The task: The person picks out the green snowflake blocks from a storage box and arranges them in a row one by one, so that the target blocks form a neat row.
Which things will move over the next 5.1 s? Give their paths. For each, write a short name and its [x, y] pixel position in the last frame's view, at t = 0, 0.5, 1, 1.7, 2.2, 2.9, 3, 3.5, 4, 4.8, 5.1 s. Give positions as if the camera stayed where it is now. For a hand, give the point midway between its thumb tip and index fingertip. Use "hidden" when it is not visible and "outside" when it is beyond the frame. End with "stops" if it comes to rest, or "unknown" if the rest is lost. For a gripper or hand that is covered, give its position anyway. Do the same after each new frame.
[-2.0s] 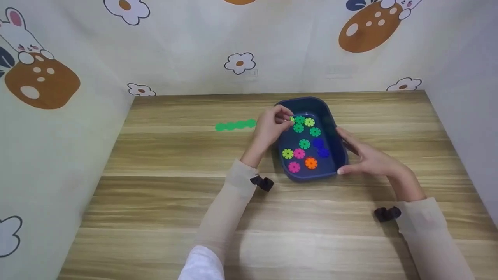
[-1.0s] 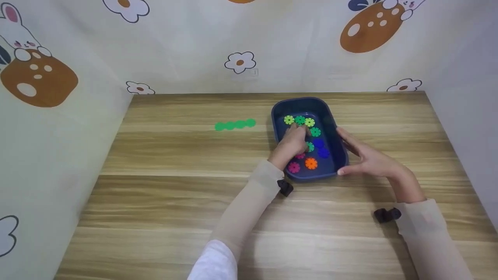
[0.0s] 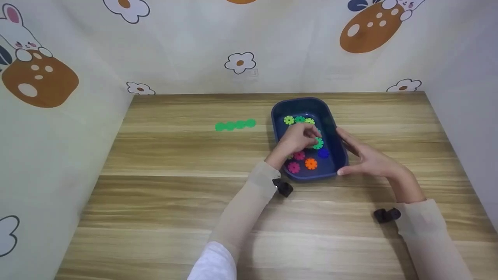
green snowflake block: [318, 143] [321, 139] [296, 119] [226, 106] [207, 118] [211, 125] stops
left hand: [316, 143] [319, 137] [291, 116] [222, 107] [203, 118] [205, 127] [206, 127] [207, 114] [237, 105] [296, 112] [309, 122]

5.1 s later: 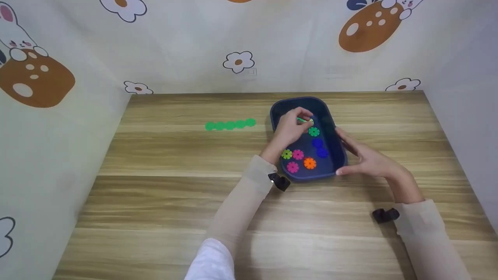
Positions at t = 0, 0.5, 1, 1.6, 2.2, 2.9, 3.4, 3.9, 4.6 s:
green snowflake block: [314, 131] [317, 134] [315, 142] [312, 141] [315, 137] [317, 133] [317, 127] [309, 121] [295, 115]
left hand: [308, 121] [311, 137] [313, 145] [308, 143] [314, 138] [316, 133] [316, 127] [309, 121] [294, 114]

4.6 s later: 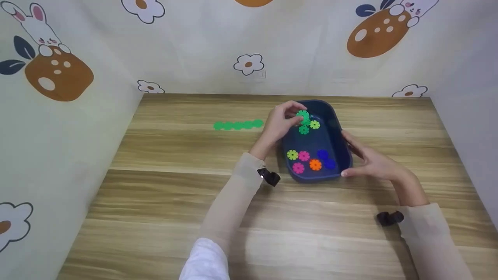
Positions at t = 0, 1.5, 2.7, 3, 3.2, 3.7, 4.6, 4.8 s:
green snowflake block: [303, 117] [241, 103] [206, 118] [206, 120] [206, 122] [208, 124] stops
left hand: [301, 115] [238, 103] [202, 117] [202, 120] [202, 121] [200, 123] [207, 113] [212, 111]

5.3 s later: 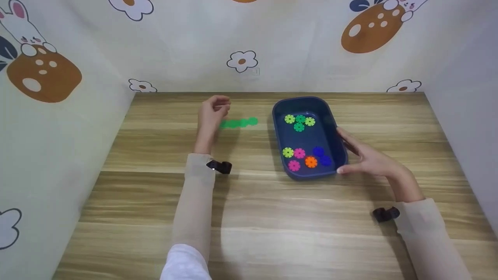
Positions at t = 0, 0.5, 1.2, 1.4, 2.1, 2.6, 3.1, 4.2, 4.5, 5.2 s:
green snowflake block: [300, 118] [300, 118] hidden hidden [314, 140] [318, 138] [324, 130] [248, 102] [213, 105] [188, 122]
yellow snowflake block: [310, 121] [310, 121] [310, 121] [310, 121] [320, 140] stops
left hand: [226, 105] [255, 105] [302, 111] [302, 113] [311, 142] [316, 140] [322, 132] [246, 103] [210, 106] [183, 122]

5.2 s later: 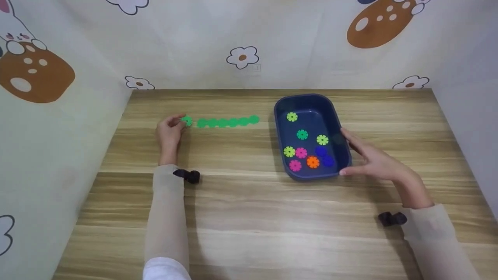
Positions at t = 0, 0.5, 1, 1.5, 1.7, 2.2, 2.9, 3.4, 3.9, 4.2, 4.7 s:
green snowflake block: [302, 135] [302, 135] [302, 135] [302, 135] [302, 135] [302, 135] [302, 135] [302, 135] [302, 135] [302, 135] [313, 140]
left hand: [181, 121] [185, 124] [186, 123] [178, 112] [183, 106] [209, 94] [256, 101] [286, 114] [306, 117] [304, 123] [307, 141]

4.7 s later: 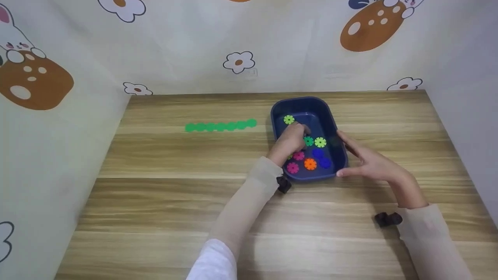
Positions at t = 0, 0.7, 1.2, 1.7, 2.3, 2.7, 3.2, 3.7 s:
green snowflake block: [308, 142] [320, 151] [322, 148] [325, 144] [321, 130] [284, 115] [232, 109] [187, 120]
left hand: [304, 143] [313, 149] [318, 150] [322, 144] [316, 130] [279, 116] [227, 110] [182, 121]

